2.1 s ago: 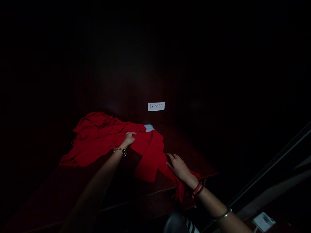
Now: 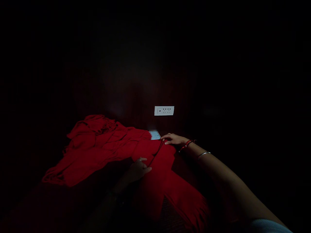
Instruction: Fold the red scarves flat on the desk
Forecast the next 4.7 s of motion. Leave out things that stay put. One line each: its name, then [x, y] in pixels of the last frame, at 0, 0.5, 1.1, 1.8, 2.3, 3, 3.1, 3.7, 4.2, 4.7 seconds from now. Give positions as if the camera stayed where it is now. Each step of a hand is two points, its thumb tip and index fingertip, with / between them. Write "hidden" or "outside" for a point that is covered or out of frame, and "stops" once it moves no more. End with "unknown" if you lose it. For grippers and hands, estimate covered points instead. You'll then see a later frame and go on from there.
left hand: [150, 169]/[144, 177] [152, 178]/[145, 176] [152, 167]/[156, 160] [162, 157]/[163, 152] [167, 144]/[165, 139] [146, 155]/[143, 149] [148, 154]/[143, 148] [138, 158]/[135, 149] [145, 173]/[149, 172] [144, 177]/[149, 177]
right hand: [165, 144]/[161, 141] [163, 141]/[161, 137] [166, 140]/[166, 136] [176, 182]/[174, 170] [176, 189]/[171, 173] [168, 158]/[162, 153] [163, 156]/[158, 151] [163, 152]/[162, 152] [166, 172]/[164, 162] [170, 199]/[165, 192]

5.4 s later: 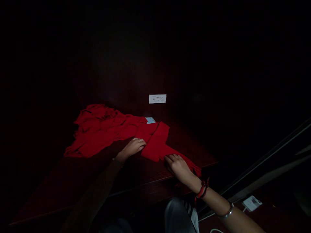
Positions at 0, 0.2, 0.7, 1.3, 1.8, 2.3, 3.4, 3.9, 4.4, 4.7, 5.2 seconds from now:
left hand: [144, 147]/[146, 147] [143, 144]/[145, 144] [143, 145]/[146, 145] [149, 146]/[151, 139] [154, 151]/[157, 144] [154, 152]/[157, 143] [155, 142]/[155, 135] [155, 147]/[155, 139] [157, 151]/[156, 142] [157, 152]/[156, 143] unknown
right hand: [168, 164]/[164, 159] [169, 159]/[165, 157] [162, 173]/[158, 166] [173, 161]/[166, 153] [174, 159]/[171, 147] [178, 161]/[174, 145] [168, 148]/[166, 142] [165, 134]/[165, 130] [167, 125]/[168, 124] [163, 123]/[163, 122] [160, 123]/[160, 122]

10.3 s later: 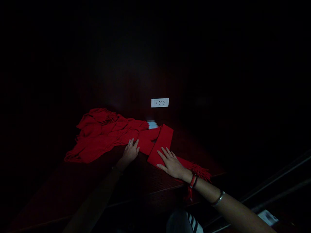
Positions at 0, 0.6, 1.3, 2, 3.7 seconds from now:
red fringed scarf: [160, 150] [160, 150] [158, 148] [178, 147] [178, 137]
left hand: [138, 147]/[138, 140] [154, 153]/[154, 143] [152, 154]/[147, 145] [174, 149]/[169, 141] [159, 128]/[160, 123]
right hand: [157, 167]/[157, 152] [163, 153]/[165, 143] unknown

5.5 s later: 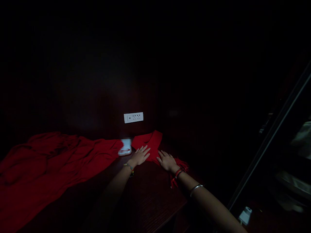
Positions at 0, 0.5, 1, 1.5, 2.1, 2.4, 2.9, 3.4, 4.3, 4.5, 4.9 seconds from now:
red fringed scarf: [46, 178] [46, 178] [46, 178] [46, 178] [46, 178] [46, 178] [46, 178] [46, 178] [57, 186] [56, 187] [60, 187]
left hand: [149, 155]/[150, 148] [142, 154]/[141, 153] [140, 149]/[140, 146] [149, 150]/[148, 145] [148, 154]/[148, 148] [143, 166]/[143, 159] [114, 193]/[115, 182] [93, 197]/[94, 184] [24, 218]/[27, 212] [21, 217]/[31, 209] [49, 195]/[55, 190]
right hand: [157, 157]/[158, 151] [164, 157]/[165, 157] [165, 156]/[164, 150] unknown

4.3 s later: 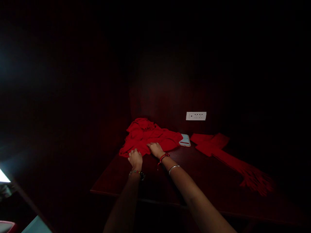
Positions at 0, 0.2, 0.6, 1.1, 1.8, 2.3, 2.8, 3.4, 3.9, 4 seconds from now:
red fringed scarf: [147, 145] [146, 145] [150, 145] [155, 143] [177, 155] [176, 159] [175, 164] [177, 162] [178, 166] [178, 166]
left hand: [138, 152]/[138, 150] [138, 151]/[139, 150] [148, 146]/[150, 145] [139, 144]/[140, 143] [170, 143]/[170, 141] [170, 143]/[169, 141] [175, 149]/[175, 147] [173, 145]/[174, 146] [176, 148]/[178, 149] [177, 148]/[178, 150]
right hand: [150, 147]/[147, 145] [152, 147]/[149, 145] [152, 149]/[149, 146] [180, 139]/[178, 139] [185, 148]/[180, 139] [177, 140]/[177, 141] [177, 157]/[177, 158] [186, 150]/[188, 150] [181, 156]/[177, 152] [181, 155]/[180, 154]

